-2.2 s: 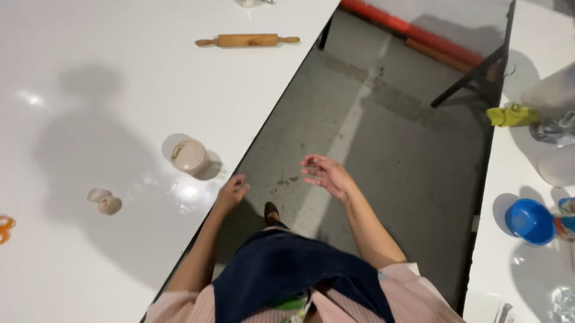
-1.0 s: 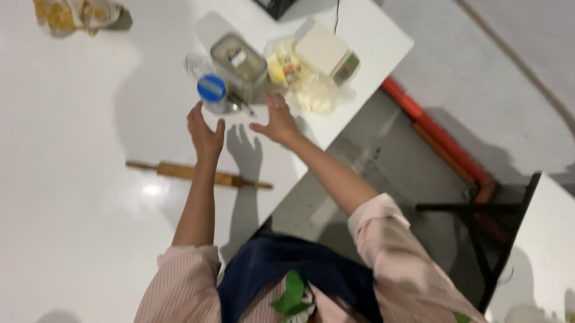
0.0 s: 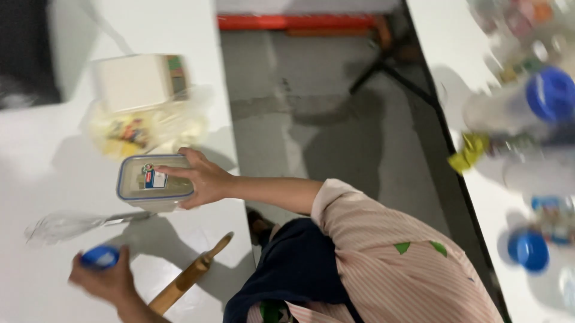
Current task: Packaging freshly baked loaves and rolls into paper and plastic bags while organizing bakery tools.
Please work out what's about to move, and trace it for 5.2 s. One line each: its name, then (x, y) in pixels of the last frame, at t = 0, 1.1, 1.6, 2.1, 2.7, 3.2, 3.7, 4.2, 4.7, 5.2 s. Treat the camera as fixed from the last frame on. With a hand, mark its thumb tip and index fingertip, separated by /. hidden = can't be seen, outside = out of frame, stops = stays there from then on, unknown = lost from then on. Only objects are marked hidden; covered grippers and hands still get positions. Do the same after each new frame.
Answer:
small clear jar with blue lid: (101, 259) (509, 191) (510, 183) (510, 183) hidden hidden hidden hidden hidden hidden
clear rectangular lidded container: (156, 179) (545, 218) (535, 210) (535, 210) hidden hidden hidden hidden hidden hidden
blue plastic bowl: (528, 250) (528, 250) (506, 243) (416, 215) (189, 223) (135, 223) (153, 220) stops
white block in clear plastic bag: (176, 130) (176, 130) (176, 130) (176, 130) (176, 130) (176, 130) (149, 127) (157, 140) (158, 147) (156, 150)
butter in yellow wrapper: (126, 135) (126, 135) (126, 135) (126, 135) (126, 135) (126, 135) (126, 135) (126, 135) (126, 135) (104, 143)
left hand: (125, 248)/(82, 255) (507, 205)/(526, 182) (466, 206)/(476, 183) (366, 202)/(351, 191) (173, 262)/(164, 253) (144, 217)/(127, 213) (164, 158)/(127, 135) (162, 151)/(142, 150) (125, 171)/(61, 169) (108, 158)/(45, 162)
right hand: (183, 207)/(157, 167) (526, 223)/outside (505, 257)/(512, 255) (433, 226)/(432, 217) (206, 216)/(204, 209) (189, 153)/(189, 146) (170, 149)/(143, 127) (171, 144)/(151, 132) (164, 146)/(142, 137) (148, 147)/(125, 133)

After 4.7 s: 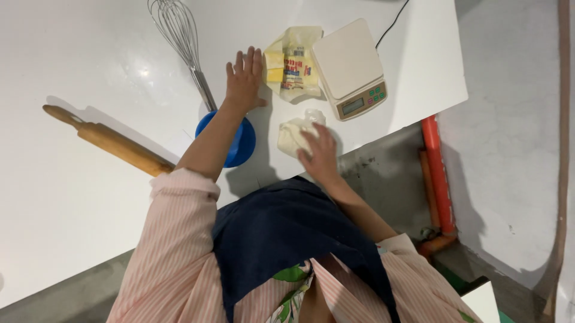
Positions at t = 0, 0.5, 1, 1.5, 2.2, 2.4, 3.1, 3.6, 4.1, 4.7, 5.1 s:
white block in clear plastic bag: (297, 135) (295, 137) (290, 134) (290, 138) (295, 155) (300, 140) (146, 278) outside outside outside outside
butter in yellow wrapper: (294, 65) (287, 66) (271, 70) (270, 69) (237, 103) (206, 170) outside outside outside outside outside
left hand: (266, 103)/(255, 50) (276, 88)/(260, 40) (259, 95)/(251, 75) (269, 94)/(245, 57) (263, 126)/(239, 105) (229, 197)/(206, 177) outside outside outside outside outside
right hand: (301, 149)/(306, 129) (298, 137)/(307, 114) (284, 156)/(295, 111) (293, 160)/(294, 113) (298, 167)/(285, 136) (296, 144)/(287, 137) (122, 310)/(120, 291) outside outside outside outside

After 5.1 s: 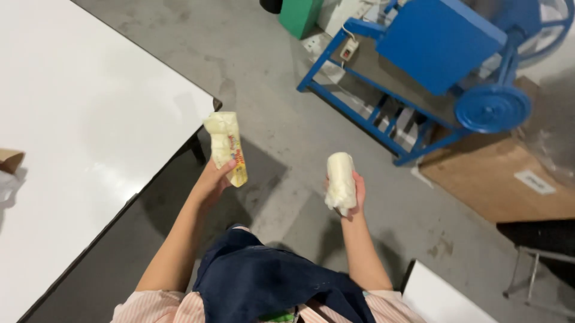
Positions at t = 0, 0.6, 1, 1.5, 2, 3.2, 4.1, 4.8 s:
white block in clear plastic bag: (341, 182) (326, 44) outside outside outside outside outside outside
butter in yellow wrapper: (227, 147) outside outside outside outside outside outside outside
left hand: (234, 163)/(232, 145) outside outside outside outside outside outside outside
right hand: (356, 173)/(337, 163) (337, 33)/(324, 32) outside outside outside outside outside outside

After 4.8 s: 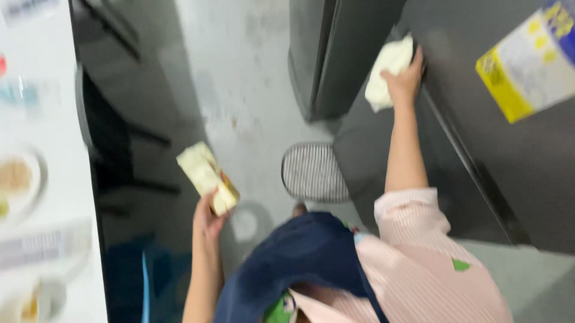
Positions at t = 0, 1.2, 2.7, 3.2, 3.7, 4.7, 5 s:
white block in clear plastic bag: (389, 74) (327, 102) (244, 226) hidden hidden hidden hidden
butter in yellow wrapper: (208, 178) (277, 38) (320, 145) (306, 152) (311, 171) (301, 253) (279, 248)
grey refrigerator door: (422, 161) (403, 175) (306, 289) (306, 289) (306, 289) (306, 289) (312, 289)
left hand: (214, 188)/(218, 178) (268, 47)/(279, 54) (310, 145)/(314, 153) (297, 151)/(297, 159) (302, 169)/(301, 177) (291, 264)/(299, 261) (289, 231)/(295, 230)
right hand: (381, 73)/(418, 48) (321, 101)/(352, 89) (245, 222)/(263, 228) (305, 241)/(300, 248) (284, 213)/(290, 223) outside outside

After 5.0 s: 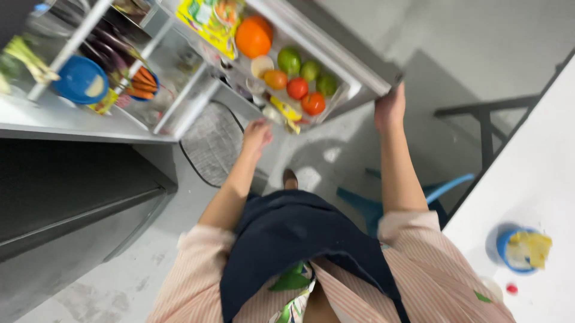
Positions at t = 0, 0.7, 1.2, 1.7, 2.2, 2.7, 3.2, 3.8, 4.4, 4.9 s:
grey refrigerator door: (301, 67) (143, 82) (101, 77) (119, 58) hidden hidden hidden hidden hidden hidden
left hand: (269, 125)/(265, 120) (105, 183)/(114, 174) outside (172, 76)/(157, 68) outside outside outside outside outside outside
right hand: (401, 79)/(388, 69) (220, 181)/(199, 171) (201, 135)/(187, 127) outside outside outside outside outside outside outside

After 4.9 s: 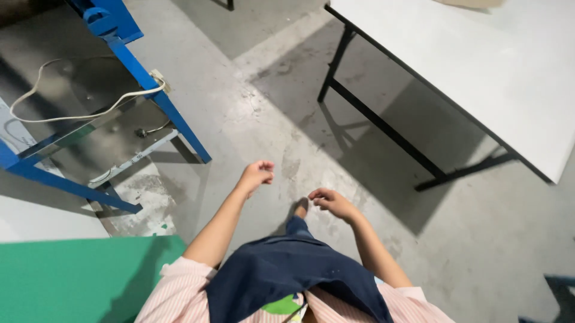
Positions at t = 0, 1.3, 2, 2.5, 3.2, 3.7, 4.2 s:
left hand: (271, 171)/(272, 165) outside outside outside outside outside outside
right hand: (315, 200)/(310, 197) outside outside outside outside outside outside

